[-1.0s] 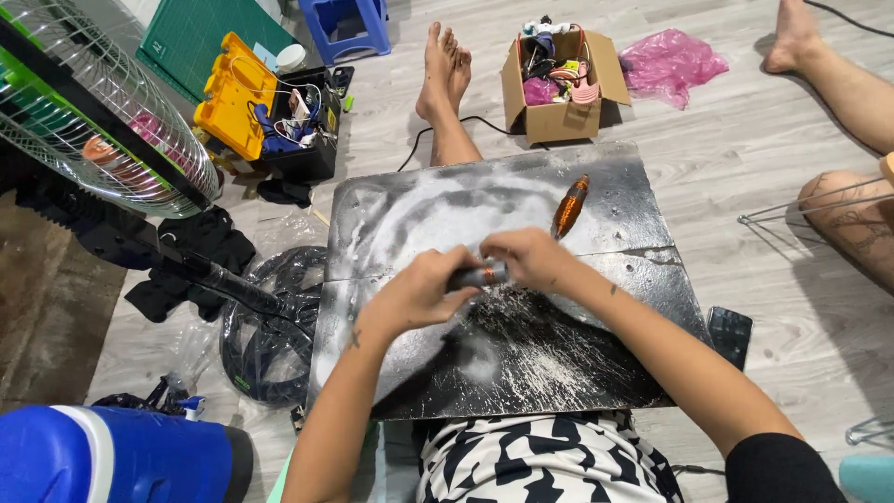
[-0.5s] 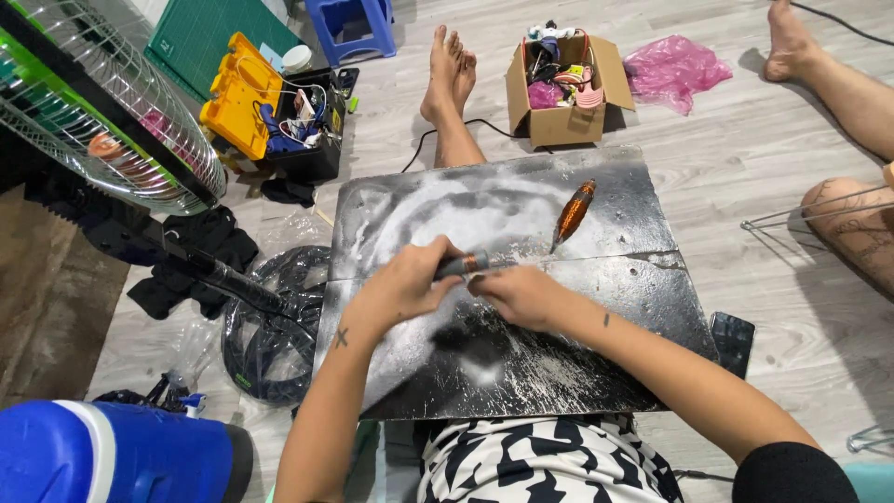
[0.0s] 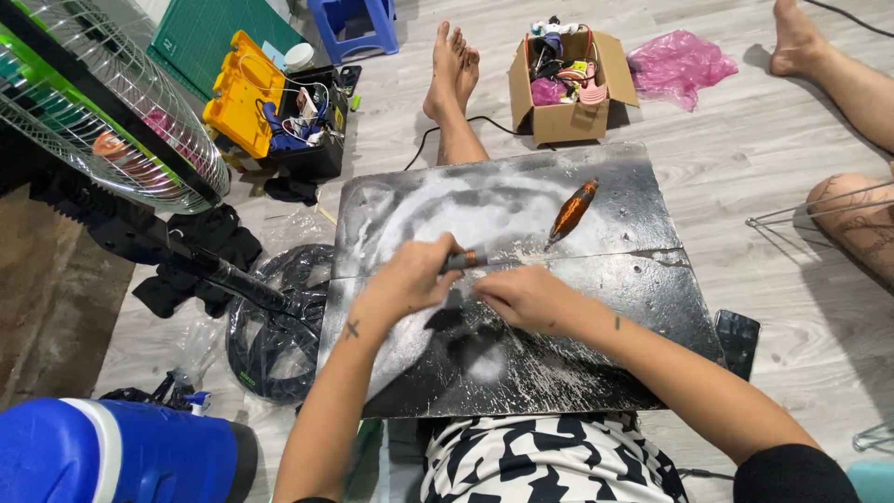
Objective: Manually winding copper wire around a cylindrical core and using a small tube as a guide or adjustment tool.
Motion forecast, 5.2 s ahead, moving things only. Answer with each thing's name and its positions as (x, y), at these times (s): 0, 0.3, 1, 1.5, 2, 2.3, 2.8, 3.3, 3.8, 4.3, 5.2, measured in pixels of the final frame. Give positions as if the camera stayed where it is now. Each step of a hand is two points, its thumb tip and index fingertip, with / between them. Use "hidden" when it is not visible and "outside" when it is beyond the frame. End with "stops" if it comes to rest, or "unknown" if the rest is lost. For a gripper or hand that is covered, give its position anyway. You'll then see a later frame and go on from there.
gray cylindrical core with copper winding: (465, 260) (474, 273) (480, 284) (483, 288) (475, 279) (468, 280) (479, 282) (463, 263) (455, 257) (478, 275) (464, 268)
left hand: (457, 276)/(453, 253) (472, 290)/(471, 266) (473, 299)/(474, 278) (482, 308)/(484, 288) (480, 298)/(473, 278) (461, 295)/(461, 270) (473, 299)/(471, 278) (456, 278)/(452, 257) (447, 271)/(445, 249) (466, 292)/(462, 268) (458, 286)/(456, 262)
right hand: (488, 293)/(477, 298) (502, 277)/(489, 284) (501, 257)/(494, 262) (503, 254)/(490, 254) (491, 262)/(479, 268) (491, 252)/(479, 253) (495, 260)/(480, 262) (486, 294)/(476, 298) (487, 291)/(472, 293) (500, 298)/(490, 296) (490, 292)/(480, 303)

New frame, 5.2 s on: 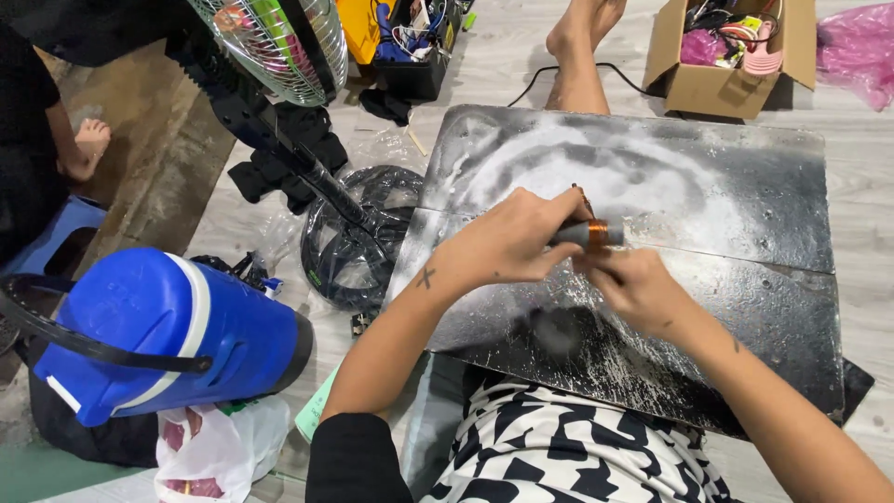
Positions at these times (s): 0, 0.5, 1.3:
gray cylindrical core with copper winding: (587, 233) (588, 262) (570, 220)
left hand: (573, 251)/(579, 224) (569, 270)/(584, 243) (546, 230)/(562, 204)
right hand: (593, 264)/(578, 273) (593, 253)/(576, 254) (571, 278)/(553, 286)

